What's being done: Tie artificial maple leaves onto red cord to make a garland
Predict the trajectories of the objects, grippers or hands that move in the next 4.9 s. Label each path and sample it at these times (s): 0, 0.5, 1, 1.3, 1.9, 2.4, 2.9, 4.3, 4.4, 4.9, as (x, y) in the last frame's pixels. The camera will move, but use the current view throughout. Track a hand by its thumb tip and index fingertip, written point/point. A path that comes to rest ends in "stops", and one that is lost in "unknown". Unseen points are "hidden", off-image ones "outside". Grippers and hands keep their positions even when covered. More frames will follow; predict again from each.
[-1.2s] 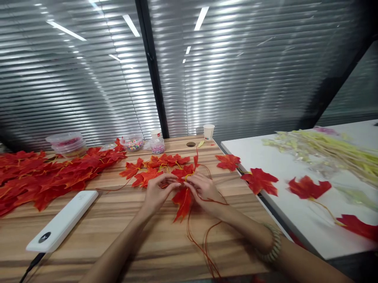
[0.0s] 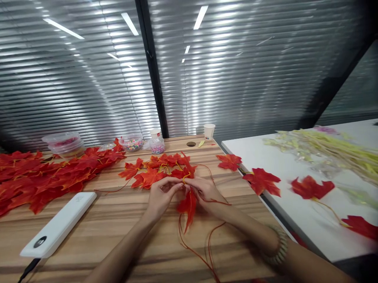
red maple leaf sprig with yellow stem: (189, 200) (191, 200) (192, 200) (192, 200) (192, 203) (193, 202) (192, 199) (199, 197) stops
left hand: (183, 185)/(182, 182) (183, 185)/(183, 182) (182, 184)/(182, 177) (182, 184)/(178, 171) (183, 187)/(180, 172) (183, 186)/(179, 170) (183, 186)/(177, 173) (187, 191)/(173, 185) stops
right hand: (191, 188)/(180, 183) (190, 185)/(182, 183) (191, 186)/(180, 184) (191, 186)/(180, 183) (188, 188)/(182, 187) (192, 187)/(182, 185) (194, 186)/(182, 184) (193, 186)/(184, 188) stops

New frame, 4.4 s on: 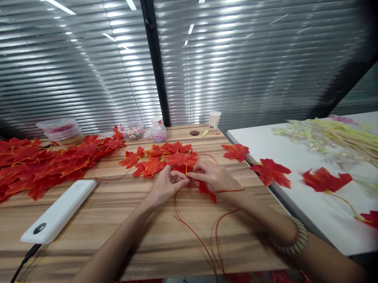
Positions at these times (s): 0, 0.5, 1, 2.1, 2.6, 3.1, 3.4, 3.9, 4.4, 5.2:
red maple leaf sprig with yellow stem: (203, 187) (204, 188) (204, 189) (202, 192) (202, 193) (203, 196) (203, 198) (206, 203) (208, 206) (208, 207)
red cord: (177, 215) (177, 215) (177, 216) (177, 215) (177, 215) (176, 215) (178, 215) (183, 214) (185, 215) (186, 217)
left hand: (190, 180)/(175, 175) (190, 181)/(176, 176) (190, 181)/(175, 175) (189, 180)/(176, 171) (189, 180)/(176, 172) (190, 182)/(177, 173) (190, 182)/(178, 175) (191, 185)/(180, 178) (191, 188)/(185, 184) (192, 188)/(188, 187)
right hand: (197, 176)/(187, 177) (196, 179)/(187, 179) (196, 181)/(188, 179) (197, 186)/(189, 181) (197, 185)/(189, 180) (197, 183)/(191, 183) (196, 185)/(191, 184) (195, 186)/(192, 188) (191, 189)/(194, 191) (191, 189)/(193, 191)

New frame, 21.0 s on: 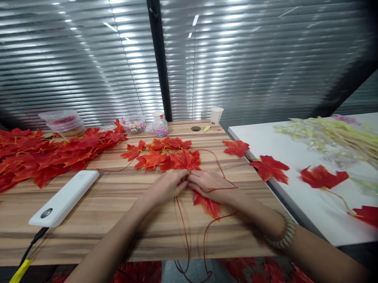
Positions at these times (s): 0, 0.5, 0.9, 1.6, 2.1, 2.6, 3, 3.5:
red maple leaf sprig with yellow stem: (207, 204) (205, 198) (201, 196) (197, 199) (195, 199) (195, 202) (200, 205) (201, 204)
red cord: (181, 215) (178, 211) (173, 210) stops
left hand: (187, 182)/(189, 184) (190, 177)/(192, 175) (191, 176)/(190, 172) (189, 176)/(187, 171) (188, 173)/(187, 171) (188, 176)/(188, 173) (191, 175)/(189, 172) (193, 176)/(190, 171)
right hand: (189, 184)/(189, 184) (190, 178)/(192, 180) (190, 178)/(194, 180) (189, 179)/(194, 183) (192, 177)/(192, 181) (191, 180)/(193, 188) (191, 178)/(194, 187) (191, 175)/(195, 185)

